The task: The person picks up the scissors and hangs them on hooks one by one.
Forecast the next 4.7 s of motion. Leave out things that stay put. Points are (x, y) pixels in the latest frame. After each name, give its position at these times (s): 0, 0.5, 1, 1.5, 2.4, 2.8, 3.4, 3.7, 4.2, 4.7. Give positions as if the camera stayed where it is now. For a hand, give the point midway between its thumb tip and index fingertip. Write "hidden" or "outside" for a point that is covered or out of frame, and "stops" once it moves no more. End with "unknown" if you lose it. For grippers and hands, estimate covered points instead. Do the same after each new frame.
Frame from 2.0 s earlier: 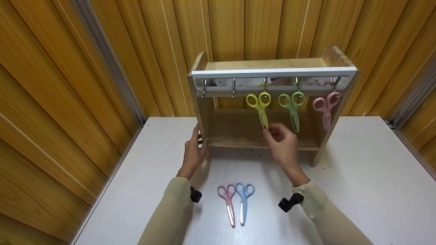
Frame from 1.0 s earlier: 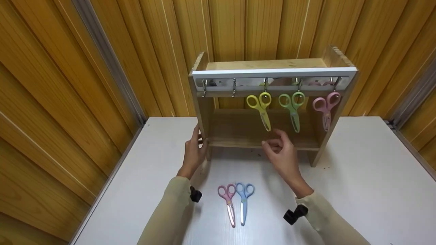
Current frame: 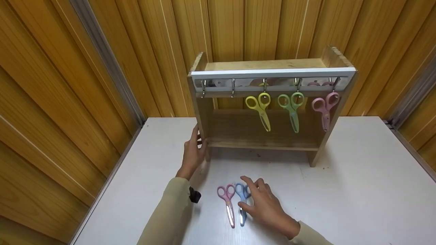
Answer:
blue scissors: (243, 199) (243, 201) (250, 198) (255, 196) (256, 196) (254, 196) (252, 193) (250, 181) (244, 157) (239, 142)
right hand: (243, 193) (241, 201) (255, 202) (267, 207) (267, 206) (267, 207) (267, 202) (264, 190) (257, 169) (251, 154)

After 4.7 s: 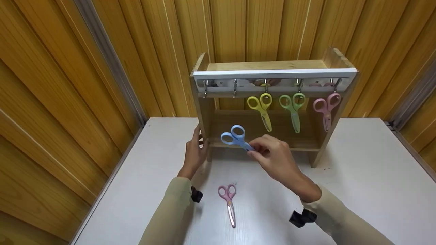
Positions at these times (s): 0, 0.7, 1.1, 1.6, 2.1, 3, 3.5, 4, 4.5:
blue scissors: (240, 142) (233, 123) (231, 115) (232, 113) stops
right hand: (252, 154) (242, 138) (238, 131) (236, 126) (236, 126) (238, 131) stops

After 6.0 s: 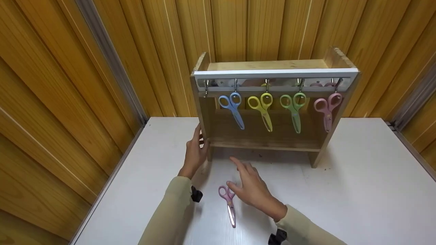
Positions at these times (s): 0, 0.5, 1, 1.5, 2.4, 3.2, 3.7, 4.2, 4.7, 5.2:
pink scissors with shiny blades: (229, 202) (229, 202) (230, 202) (234, 198) (236, 195) (235, 195) (235, 195) (234, 193) (233, 178) (223, 152)
right hand: (233, 173) (226, 199) (230, 207) (246, 206) (253, 201) (253, 202) (252, 204) (251, 200) (251, 185) (241, 163)

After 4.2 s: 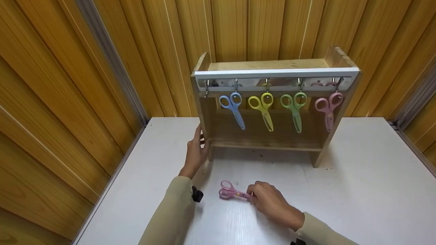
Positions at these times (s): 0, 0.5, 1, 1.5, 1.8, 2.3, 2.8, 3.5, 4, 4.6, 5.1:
pink scissors with shiny blades: (235, 193) (234, 178) (224, 152) (211, 132) (208, 119) (206, 113) stops
right hand: (252, 200) (252, 185) (242, 163) (227, 144) (221, 135) (217, 129) (216, 129) (218, 130) stops

